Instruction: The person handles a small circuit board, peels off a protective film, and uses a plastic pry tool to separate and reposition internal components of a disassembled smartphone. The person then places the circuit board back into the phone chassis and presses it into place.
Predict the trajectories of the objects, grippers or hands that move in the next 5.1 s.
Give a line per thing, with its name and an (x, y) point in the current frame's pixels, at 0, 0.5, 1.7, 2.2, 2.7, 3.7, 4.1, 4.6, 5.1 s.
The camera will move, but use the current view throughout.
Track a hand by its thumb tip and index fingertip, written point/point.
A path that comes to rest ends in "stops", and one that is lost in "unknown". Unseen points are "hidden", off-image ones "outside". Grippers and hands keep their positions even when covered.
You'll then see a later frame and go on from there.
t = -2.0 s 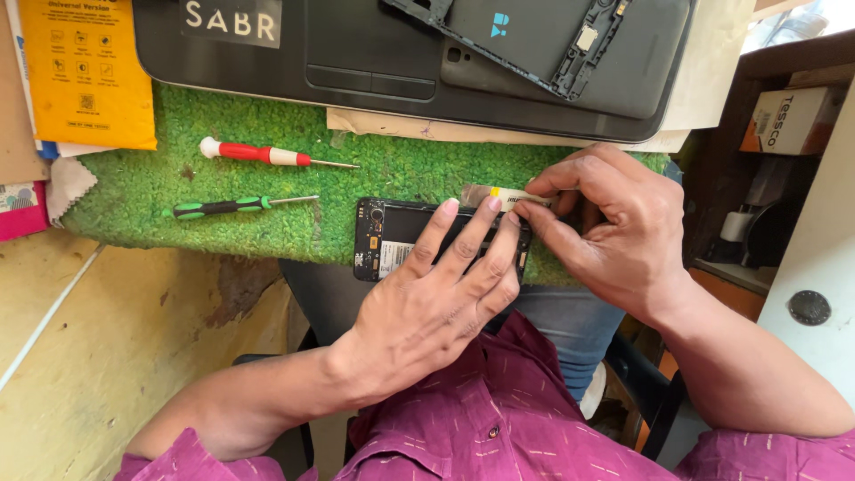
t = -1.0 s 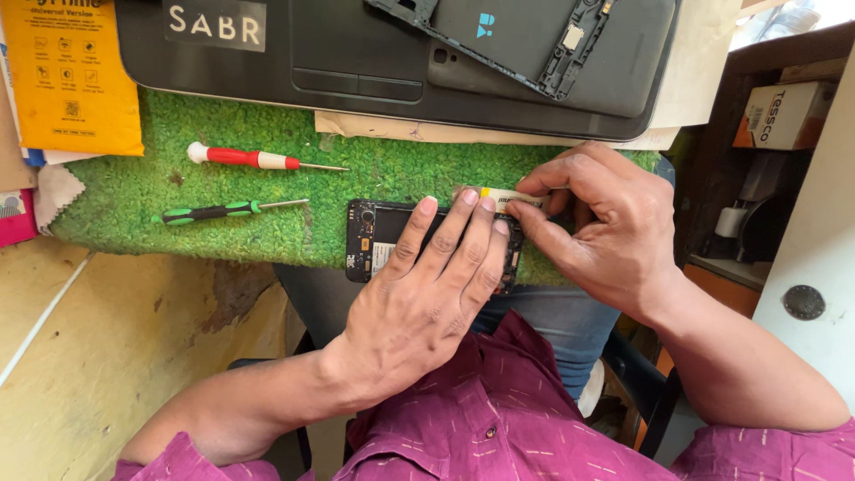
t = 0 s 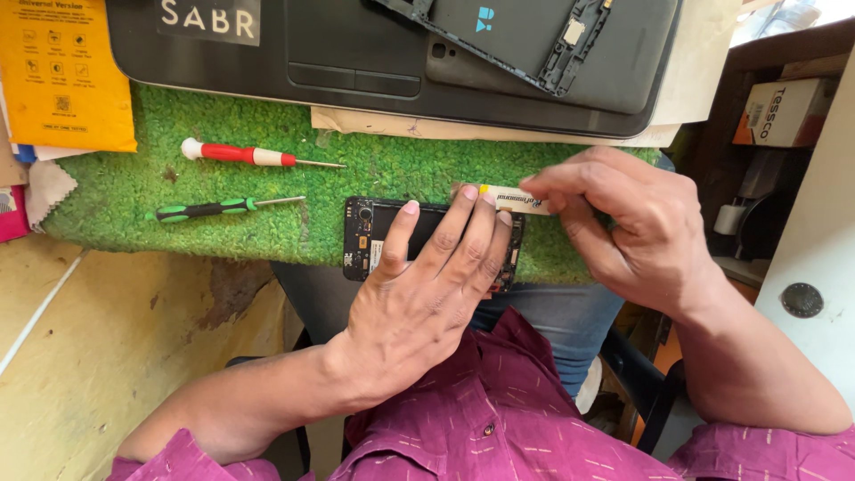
right hand: (566, 203)/(543, 185) (549, 204)/(541, 189) (547, 208)/(533, 197) (547, 207)/(536, 198) (545, 204)/(533, 192) (536, 204)/(526, 192) (536, 205)/(528, 192) (537, 210)/(527, 196) (542, 210)/(530, 198)

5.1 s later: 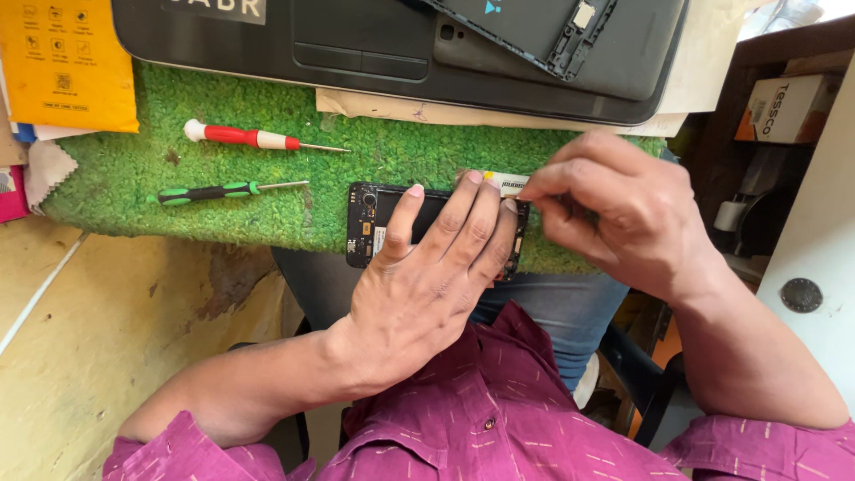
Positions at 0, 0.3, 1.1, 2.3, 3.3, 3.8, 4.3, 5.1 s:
thin grey pry tool: (518, 198) (519, 196) (518, 197) (521, 196) (514, 197) (524, 184) (546, 165) (508, 189)
left hand: (477, 269)/(502, 200) (477, 269)/(502, 200) (476, 268)/(501, 199) (478, 269)/(502, 198) (478, 269)/(502, 198) (478, 268)/(503, 198) (478, 264)/(503, 203) (491, 257)/(496, 213)
right hand: (544, 200)/(533, 188) (544, 200)/(536, 188) (544, 201)/(536, 186) (542, 195)/(533, 182) (538, 205)/(528, 189) (550, 186)/(541, 172) (576, 174)/(553, 166) (515, 190)/(518, 182)

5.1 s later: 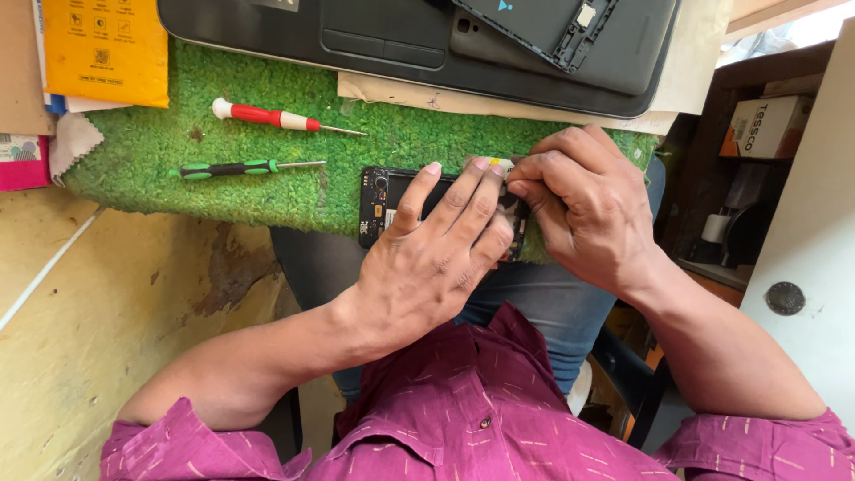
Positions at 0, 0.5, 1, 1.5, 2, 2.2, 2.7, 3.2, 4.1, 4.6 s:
black opened smartphone chassis: (444, 214) (441, 213) (452, 207) (414, 162) (413, 172) (425, 175) stops
white packet with yellow and blue ends: (504, 167) (504, 167) (504, 167) (530, 156) (535, 148) stops
thin grey pry tool: (510, 184) (526, 179) (567, 126) (552, 124) (560, 115) (554, 125) (541, 150) (528, 174) (553, 148) (546, 177)
small circuit board with orange flex: (513, 249) (513, 249) (515, 237) (473, 163) (480, 167) (498, 183) (505, 190) (509, 191) (543, 179) hidden
left hand: (492, 250)/(498, 207) (491, 251)/(498, 210) (494, 263)/(487, 180) (471, 187)/(414, 120) (453, 211)/(440, 131) (470, 218)/(471, 137) (474, 215)/(471, 156) (478, 215)/(486, 176) (480, 216)/(491, 173) (465, 210)/(522, 160)
right hand: (517, 186)/(520, 177) (520, 191)/(527, 171) (568, 144)/(563, 139) (529, 174)/(540, 133) (530, 168)/(546, 126) (505, 196)/(499, 159) (525, 212)/(516, 202) (515, 199)/(527, 190) (548, 179)/(559, 166) (556, 188)/(567, 171)

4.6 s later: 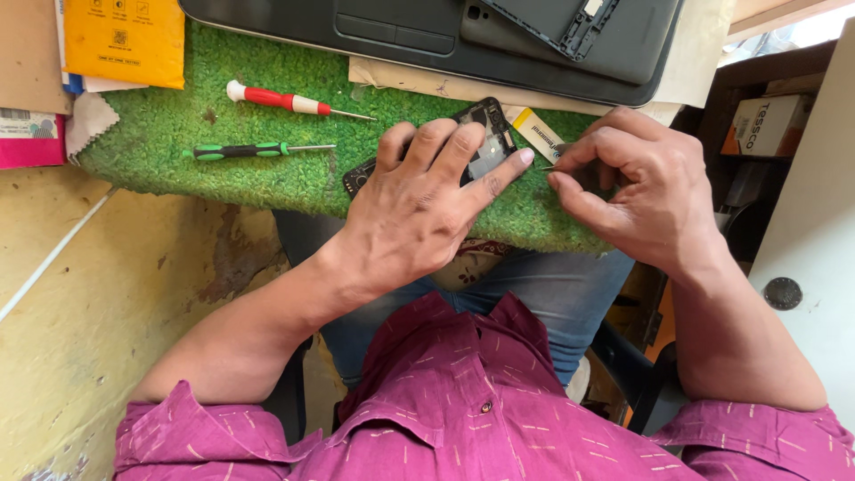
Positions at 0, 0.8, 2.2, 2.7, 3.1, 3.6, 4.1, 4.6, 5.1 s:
black opened smartphone chassis: (434, 163) (434, 163) (432, 163) (429, 162) (431, 167) (434, 188) (436, 187) (483, 196) (489, 197)
thin grey pry tool: (550, 168) (557, 145) (599, 145) (583, 144) (572, 142) (555, 141) (575, 149) hidden hidden
small circuit board with orange flex: hidden hidden (540, 171) (533, 171) (528, 159) (520, 124) (503, 90) (479, 92) (502, 124)
left hand: (471, 199)/(528, 150) (481, 202)/(504, 149) (475, 203)/(529, 151) (481, 207)/(528, 152) (504, 188)/(528, 157) (501, 147)/(502, 131) (497, 110)/(486, 101) (466, 82)/(472, 91) (495, 170)/(477, 131)
right hand: (561, 179)/(572, 162) (546, 177)/(556, 162) (581, 161)/(592, 161) (536, 190)/(551, 162) (541, 191)/(554, 159) (556, 177)/(564, 156) (449, 234)/(498, 126) (510, 196)/(517, 137) (521, 206)/(532, 153)

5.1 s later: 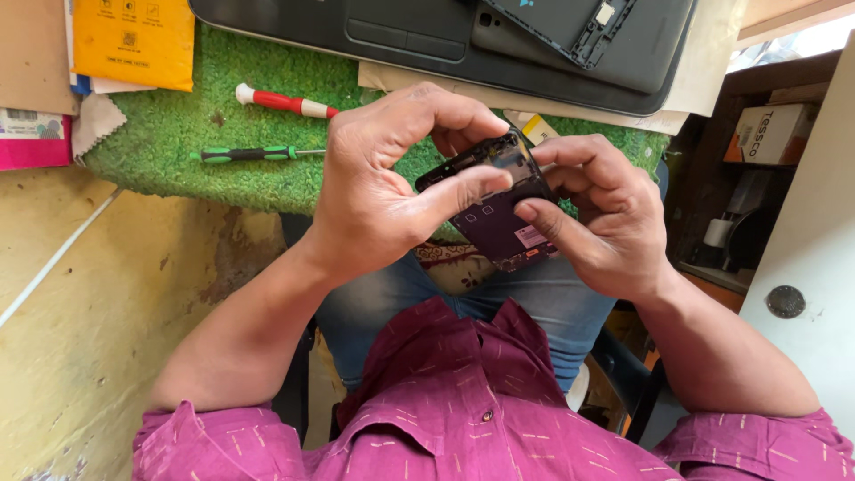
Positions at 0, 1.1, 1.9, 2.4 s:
black opened smartphone chassis: (494, 203) (524, 195) (521, 223) (520, 231)
small circuit board with orange flex: (510, 131) (503, 123) (519, 148) (519, 151)
left hand: (502, 177)/(485, 137) (487, 144)/(485, 144) (508, 166)/(505, 149) (511, 171)/(510, 154)
right hand: (525, 212)/(538, 159) (540, 180)/(543, 135) (532, 156)/(538, 144) (531, 158)/(536, 145)

